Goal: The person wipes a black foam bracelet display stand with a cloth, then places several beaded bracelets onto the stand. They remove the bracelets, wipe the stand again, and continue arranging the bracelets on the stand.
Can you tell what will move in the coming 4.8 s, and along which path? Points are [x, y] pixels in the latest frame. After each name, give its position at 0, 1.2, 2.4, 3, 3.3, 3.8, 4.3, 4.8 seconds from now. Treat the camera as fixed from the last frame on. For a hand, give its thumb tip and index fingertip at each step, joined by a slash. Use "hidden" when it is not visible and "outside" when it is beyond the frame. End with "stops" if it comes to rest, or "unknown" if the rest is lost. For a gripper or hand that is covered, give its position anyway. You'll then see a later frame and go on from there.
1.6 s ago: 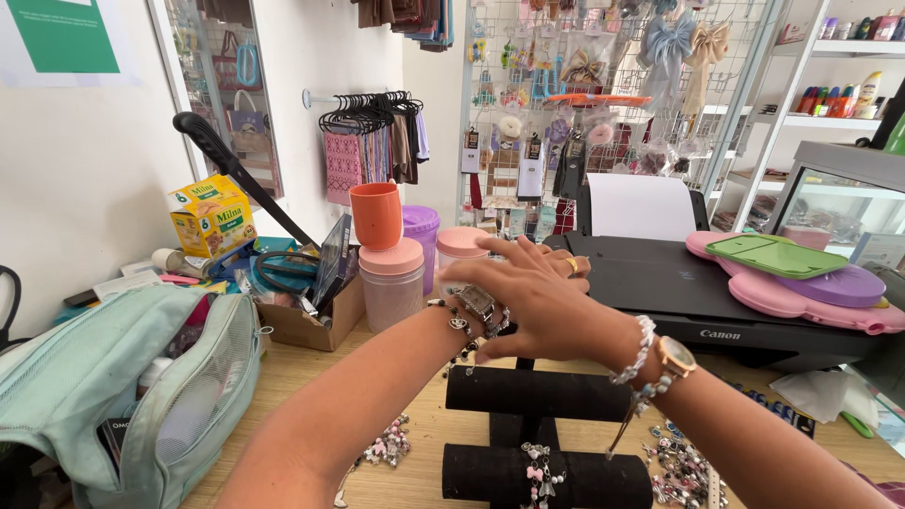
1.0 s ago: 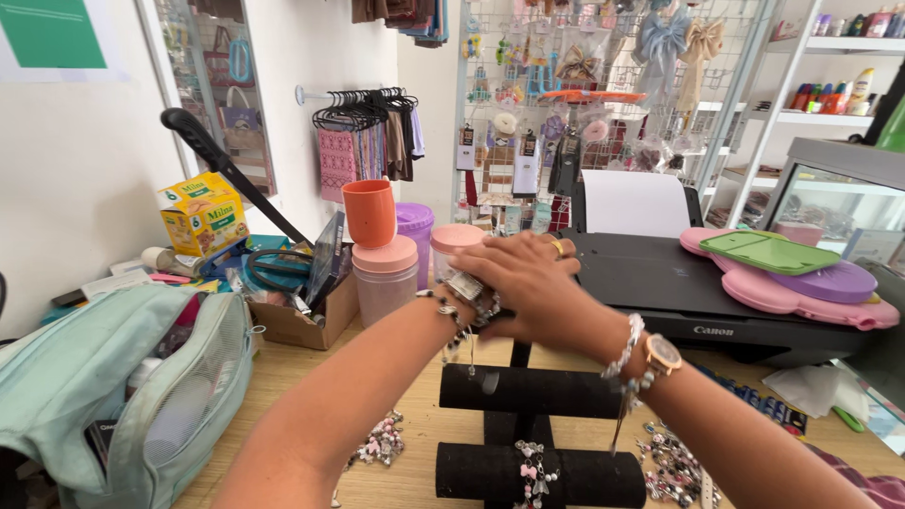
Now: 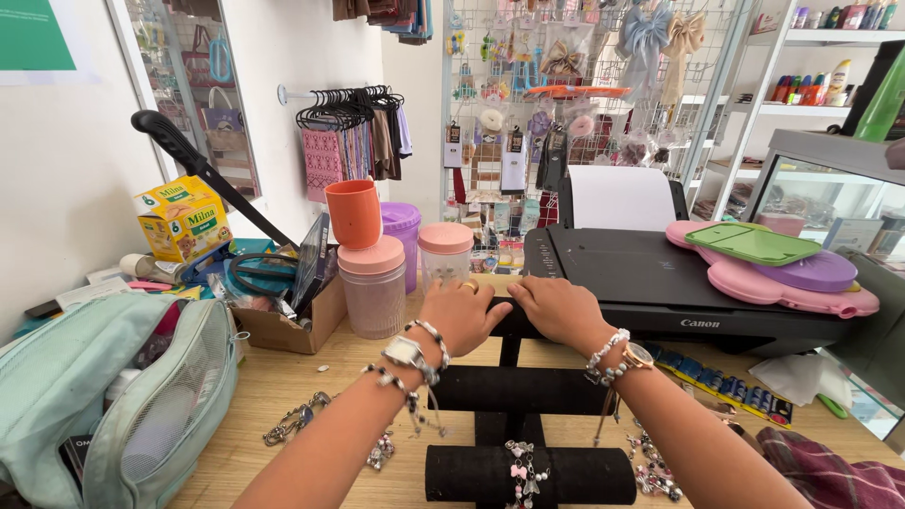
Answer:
bunch of beaded charm bracelets: [523, 472] [523, 472] [510, 490] [468, 472] [454, 468] [434, 467] [410, 477] [326, 417]
left hand: [506, 308]/[485, 300] [582, 374]/[584, 355] [488, 463]/[492, 446] [476, 507]/[463, 453] [450, 498]/[452, 436] [430, 471]/[432, 440] [408, 453]/[415, 445] [328, 410]/[336, 402]
right hand: [516, 289]/[527, 300] [623, 356]/[631, 344] [535, 467]/[530, 461] [493, 503]/[480, 438] [463, 501]/[456, 438] [433, 502]/[442, 456] [405, 472]/[422, 444] [331, 413]/[363, 403]

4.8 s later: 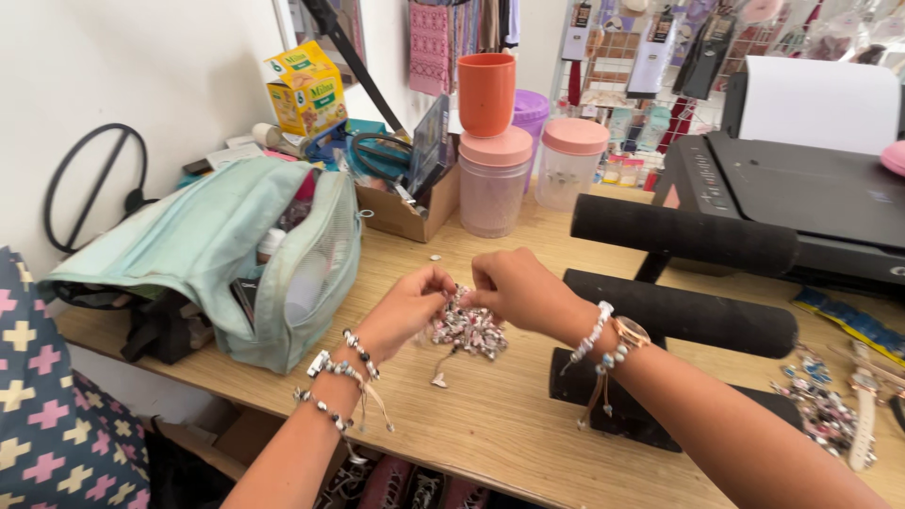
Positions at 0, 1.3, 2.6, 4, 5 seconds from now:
black three-tier bracelet stand: [667, 314] [654, 309] [692, 326] [664, 319] [664, 302]
maroon plaid cloth: outside outside outside [642, 399] [872, 451]
left hand: [447, 301]/[454, 295] [597, 321]/[596, 267] [662, 317]/[665, 299] [572, 361]/[575, 343] [605, 410]/[605, 345]
right hand: [460, 302]/[492, 299] [705, 327]/[703, 275] outside [606, 404]/[586, 362] [901, 402]/[873, 371]

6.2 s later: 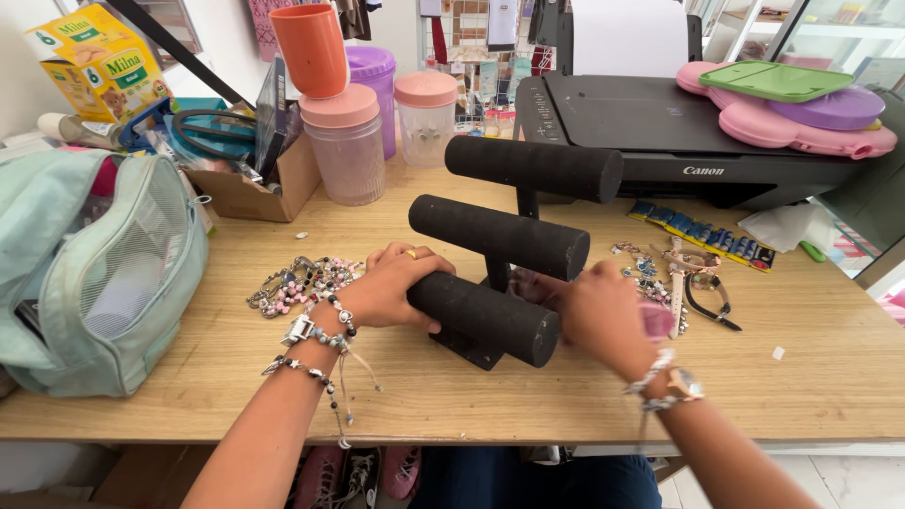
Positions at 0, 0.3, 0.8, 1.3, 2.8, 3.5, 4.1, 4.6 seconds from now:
black three-tier bracelet stand: [501, 240] [509, 246] [440, 155] [441, 156] [442, 133] [467, 158] [475, 199] [451, 213]
maroon plaid cloth: [622, 308] [587, 355] [534, 261] [430, 418] [429, 262] [458, 352] [581, 321] [572, 306]
left hand: [435, 338]/[452, 279] [437, 337]/[457, 280] [405, 271]/[402, 214] [406, 266]/[401, 203] [414, 236]/[408, 179] [447, 252]/[436, 199] [495, 290]/[472, 252] [494, 296]/[472, 253]
right hand: [554, 322]/[548, 298] [547, 370]/[523, 347] [531, 224]/[525, 205] [444, 382]/[419, 365] [430, 268]/[428, 259] [479, 373]/[436, 366] [575, 309]/[549, 289] [559, 289]/[537, 270]

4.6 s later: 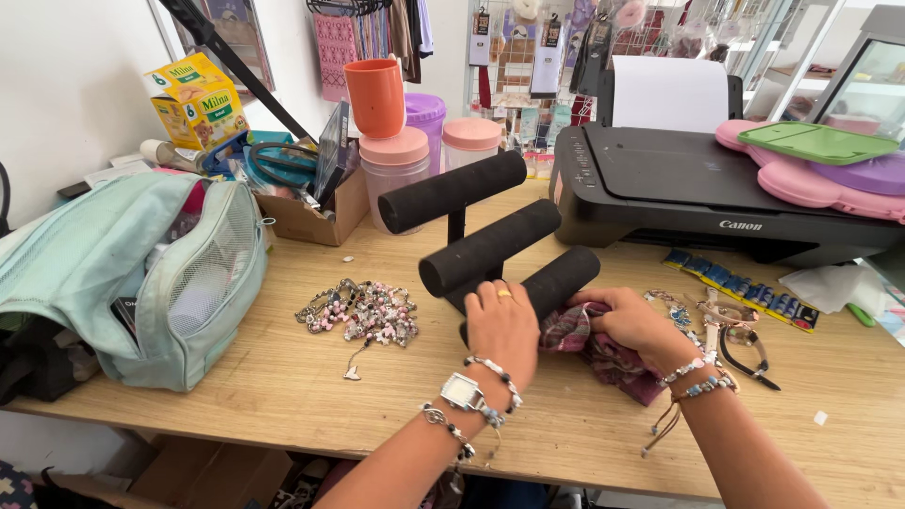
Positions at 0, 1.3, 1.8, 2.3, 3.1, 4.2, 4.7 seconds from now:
maroon plaid cloth: [601, 346] [605, 312] [618, 318] [585, 309] [582, 318] [560, 311] [574, 329]
left hand: [524, 331]/[505, 287] [421, 193]/[407, 226] [456, 203]/[468, 196] [467, 204]/[462, 200] [474, 208]/[469, 199] [476, 208]/[467, 196] [482, 200]/[473, 190]
right hand: [589, 329]/[568, 308] [606, 288]/[550, 258] [634, 323]/[558, 304] [569, 322]/[567, 297] [518, 303]/[520, 287] [511, 300]/[505, 285] [543, 319]/[541, 293]

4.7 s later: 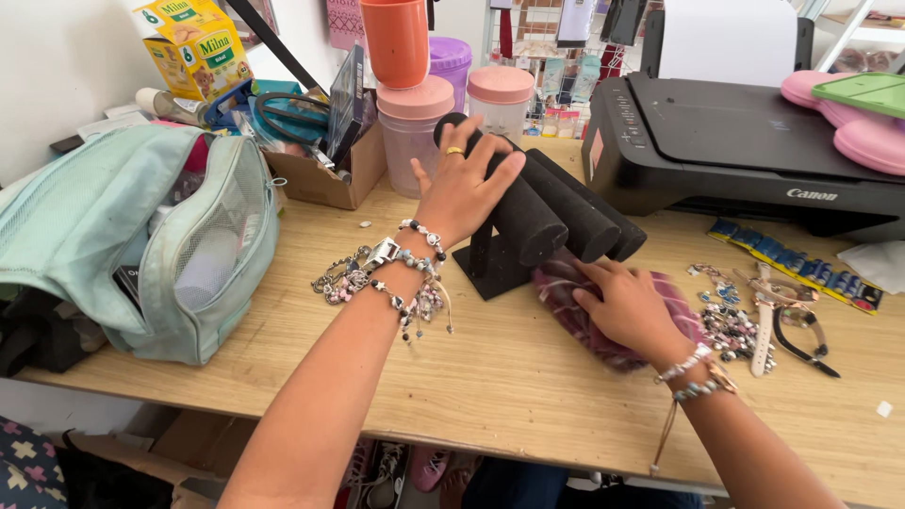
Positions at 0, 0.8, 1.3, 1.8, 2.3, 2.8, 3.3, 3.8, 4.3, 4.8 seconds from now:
black three-tier bracelet stand: [537, 215] [536, 194] [523, 212] [521, 201] [518, 202] [521, 201] [537, 220] [523, 218] [526, 223] [528, 214]
maroon plaid cloth: [608, 311] [547, 337] [590, 336] [563, 278] [577, 319] [597, 283] [617, 329] [707, 386] [606, 248] [660, 357]
left hand: [516, 165]/[503, 152] [350, 200]/[349, 185] [496, 286]/[446, 231] [482, 290]/[455, 244] [486, 297]/[459, 249] [489, 296]/[461, 246] [477, 302]/[460, 251] [458, 281]/[436, 266] [575, 210]/[569, 186] [569, 225]/[563, 202]
right hand: [574, 299]/[571, 269] [507, 345]/[487, 331] [584, 300]/[579, 271] [487, 246]/[481, 239] [567, 278]/[558, 270] [526, 237]/[527, 236] [544, 296]/[548, 298] [659, 329]/[635, 319] [599, 216]/[574, 202] [646, 313]/[602, 299]

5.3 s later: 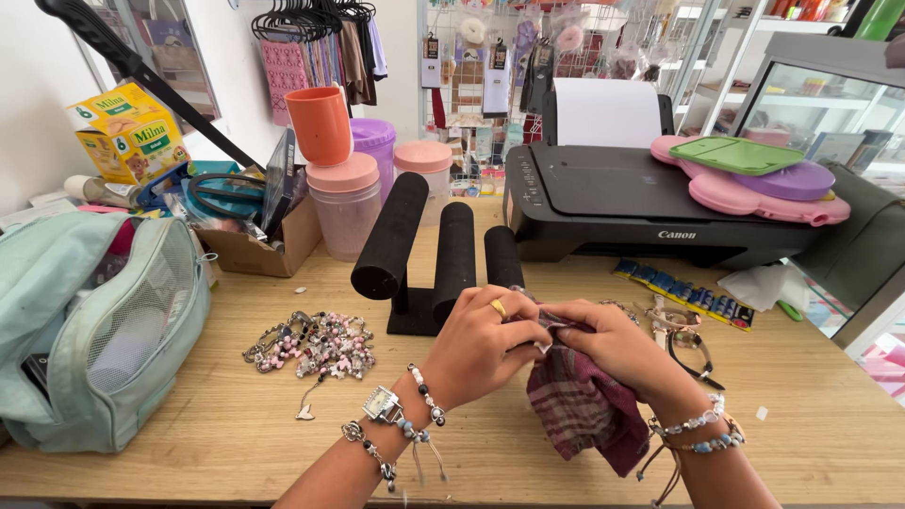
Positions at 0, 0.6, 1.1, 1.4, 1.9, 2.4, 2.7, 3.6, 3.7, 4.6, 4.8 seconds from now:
maroon plaid cloth: [583, 396] [746, 380] outside [824, 384] [543, 285] [521, 325] [562, 366] [558, 345] [562, 356] [535, 292] [451, 304]
left hand: [542, 356]/[543, 338] [672, 357]/[666, 345] [846, 495]/[867, 500] [742, 394]/[728, 365] [488, 253]/[484, 240] [475, 265]/[479, 254] [477, 265]/[482, 253] [477, 265]/[480, 255] [475, 266]/[478, 256] [440, 288]/[441, 240] [432, 269]/[442, 236]
right hand: [560, 337]/[539, 314] [752, 331]/[736, 300] outside/[902, 329] [823, 330]/[806, 283] [528, 254]/[506, 234] [544, 354]/[517, 321] [545, 403]/[518, 378] [557, 363]/[528, 335] [556, 370]/[528, 341] [555, 258]/[554, 233] [448, 326]/[456, 289]

